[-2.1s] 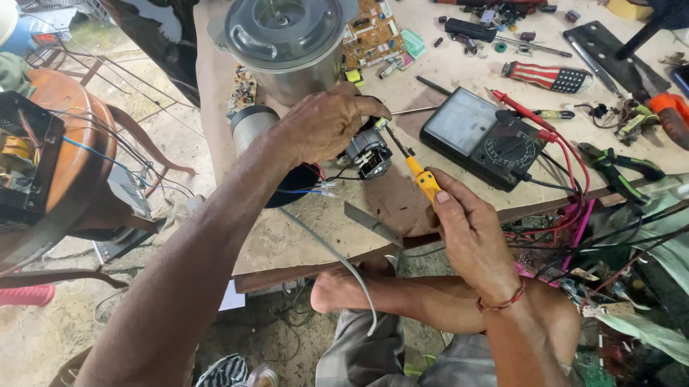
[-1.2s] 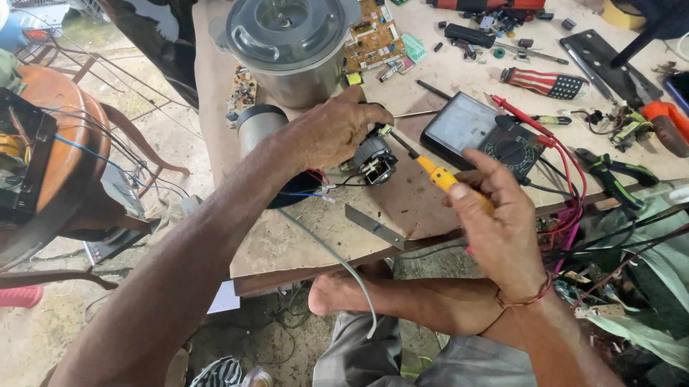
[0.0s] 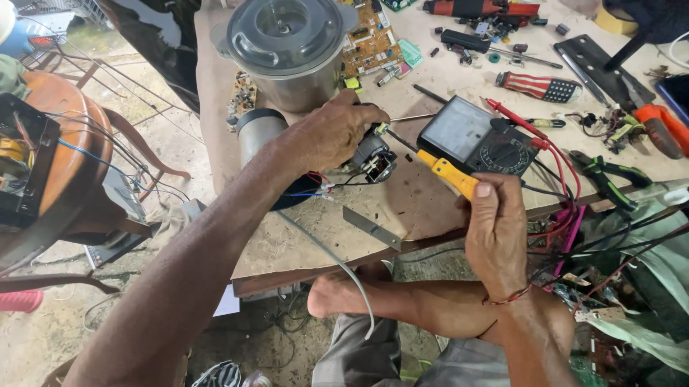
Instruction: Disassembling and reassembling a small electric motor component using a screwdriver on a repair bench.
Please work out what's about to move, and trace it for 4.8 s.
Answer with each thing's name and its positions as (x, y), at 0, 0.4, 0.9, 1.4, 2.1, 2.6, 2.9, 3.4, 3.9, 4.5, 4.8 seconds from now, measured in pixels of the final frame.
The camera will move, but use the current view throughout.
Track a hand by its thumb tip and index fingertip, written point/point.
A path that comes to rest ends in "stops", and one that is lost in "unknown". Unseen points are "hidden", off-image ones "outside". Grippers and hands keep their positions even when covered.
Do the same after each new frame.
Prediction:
yellow-handled screwdriver: (444, 170) (445, 170) (445, 174) (444, 175) (443, 177) (434, 182) (434, 175) (431, 171) (431, 151) (423, 147) (426, 148)
right hand: (487, 186)/(474, 178) (472, 193)/(481, 176) (483, 189)/(480, 176) (466, 195)/(479, 179) (480, 191)/(477, 174) (439, 202)/(435, 162) (425, 172)/(424, 158) (425, 175)/(434, 162) (399, 145)/(404, 132) (396, 145)/(397, 135) (400, 143)/(397, 134)

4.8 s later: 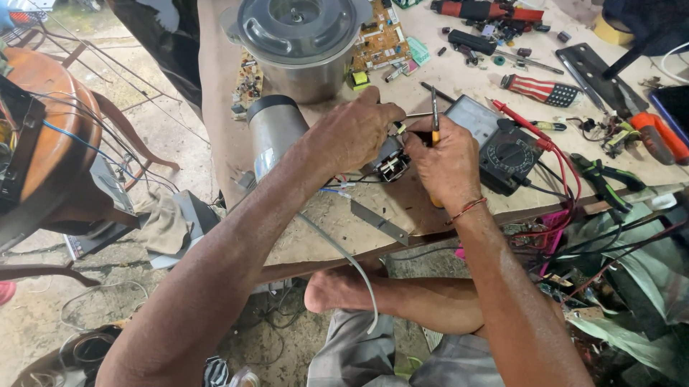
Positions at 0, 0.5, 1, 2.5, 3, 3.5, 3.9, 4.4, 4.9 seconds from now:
yellow-handled screwdriver: (436, 145) (435, 144) (435, 143) (434, 157) (457, 163) (435, 151) (438, 151) (437, 153) (456, 158)
left hand: (380, 135)/(395, 126) (385, 134)/(397, 130) (386, 131)/(404, 123) (364, 175)/(403, 123) (362, 175)/(404, 125) (367, 172)/(400, 122) (366, 171)/(401, 121) (372, 172)/(402, 124) (376, 170)/(406, 119)
right hand: (410, 139)/(407, 131) (409, 140)/(409, 134) (411, 137)/(411, 133) (410, 146)/(403, 133) (435, 164)/(425, 156) (424, 142)/(409, 126) (418, 142)/(404, 132) (418, 146)/(403, 137) (440, 148)/(422, 125)

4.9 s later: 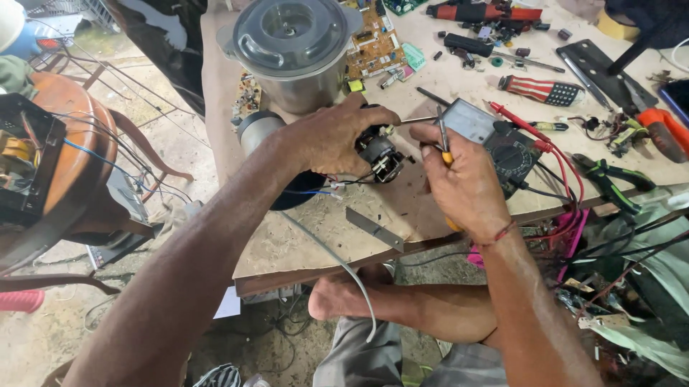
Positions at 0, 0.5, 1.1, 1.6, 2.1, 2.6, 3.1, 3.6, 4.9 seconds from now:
yellow-handled screwdriver: (448, 161) (421, 164) (408, 151) (414, 156) (451, 185) (436, 169) (412, 169) (410, 167) (407, 118)
small electric motor: (378, 152) (373, 131) (362, 128) (371, 132) (363, 138) (361, 142) (360, 141) stops
left hand: (367, 175)/(396, 124) (373, 159)/(380, 102) (345, 171)/(373, 89) (338, 154)/(368, 102) (336, 173)/(377, 106) (342, 172)/(378, 111) (341, 176)/(378, 103) (339, 174)/(380, 104) (342, 168)/(378, 102)
right hand: (431, 152)/(412, 129) (384, 162)/(399, 126) (379, 144)/(387, 114) (384, 149)/(394, 122) (432, 180)/(439, 174) (423, 166)/(429, 167) (401, 174)/(404, 167) (397, 173)/(400, 169) (373, 112)/(378, 108)

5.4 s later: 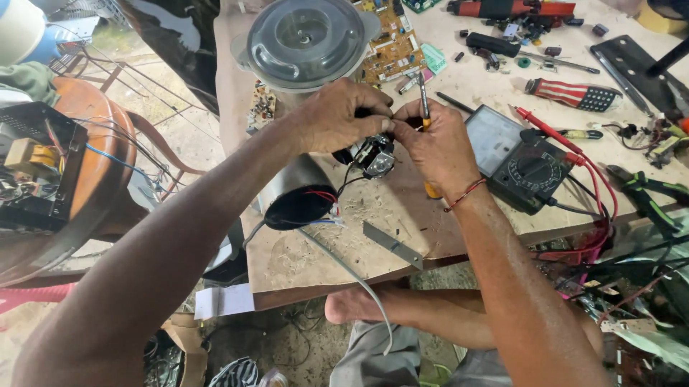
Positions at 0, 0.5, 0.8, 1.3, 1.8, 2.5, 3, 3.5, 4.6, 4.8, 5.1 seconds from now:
yellow-handled screwdriver: (427, 131) (428, 131) (468, 146) (429, 167) (444, 145) (421, 131) (422, 129) (421, 127) (409, 130) (409, 126) (415, 125)
left hand: (389, 122)/(395, 118) (388, 122)/(396, 116) (381, 120)/(392, 116) (378, 127)/(385, 108) (382, 122)/(381, 106) (381, 122)/(379, 111) (372, 121)/(382, 110) (378, 120)/(385, 112) (371, 119)/(387, 111) stops
right hand: (392, 125)/(392, 123) (395, 127)/(388, 122) (441, 145)/(432, 137) (425, 168)/(426, 163) (414, 136)/(409, 132) (388, 126)/(387, 123) (388, 127)/(384, 125) (389, 123)/(386, 122) (378, 121)/(377, 114) (378, 118)/(379, 112) (378, 123)/(376, 121)

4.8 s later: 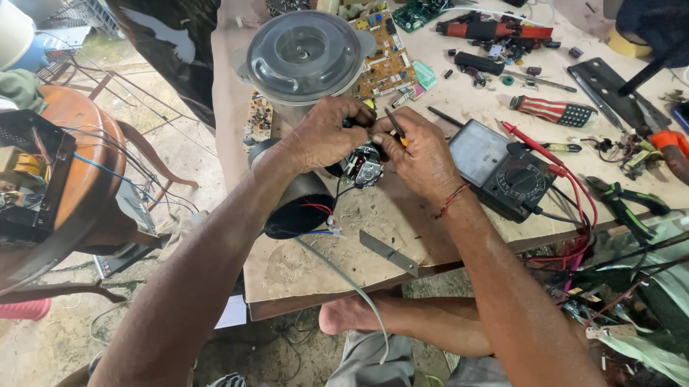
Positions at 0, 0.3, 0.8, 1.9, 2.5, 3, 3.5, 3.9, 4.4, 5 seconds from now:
yellow-handled screwdriver: (404, 141) (410, 140) (402, 149) (411, 140) (423, 148) (429, 363) (440, 266) (447, 208) (442, 193) (434, 196)
left hand: (364, 133)/(379, 128) (365, 138)/(379, 129) (366, 138)/(382, 129) (371, 138)/(380, 131) (378, 141)/(381, 133) (370, 140)/(377, 142) (371, 140)/(377, 141) (373, 142)/(378, 143) (377, 144)/(383, 136) (379, 145)/(385, 137)
right hand: (375, 133)/(375, 127) (374, 138)/(372, 135) (377, 138)/(377, 134) (382, 138)/(381, 128) (379, 142)/(381, 137) (486, 351)/(465, 345) unknown

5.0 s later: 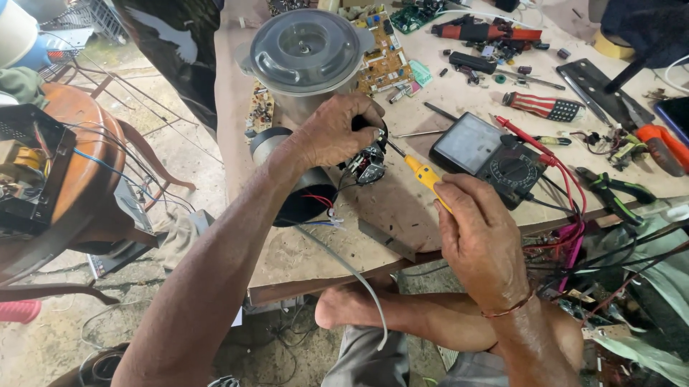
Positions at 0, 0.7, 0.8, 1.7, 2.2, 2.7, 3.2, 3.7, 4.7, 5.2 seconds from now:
left hand: (376, 133)/(382, 126) (375, 133)/(382, 127) (376, 133)/(384, 127) (378, 130)/(388, 125) (380, 132)/(388, 127) (379, 134)/(387, 128) (381, 135)/(386, 130) (382, 135)/(387, 129) (367, 148)/(386, 131) (366, 198)/(387, 132)
right hand: (437, 201)/(436, 184) (433, 204)/(450, 175) (432, 204)/(445, 175) (431, 204)/(439, 175) (437, 204)/(447, 174) (434, 209)/(443, 176) (430, 208)/(445, 182) (433, 209)/(450, 180) (434, 203)/(444, 178) (449, 193)/(459, 168)

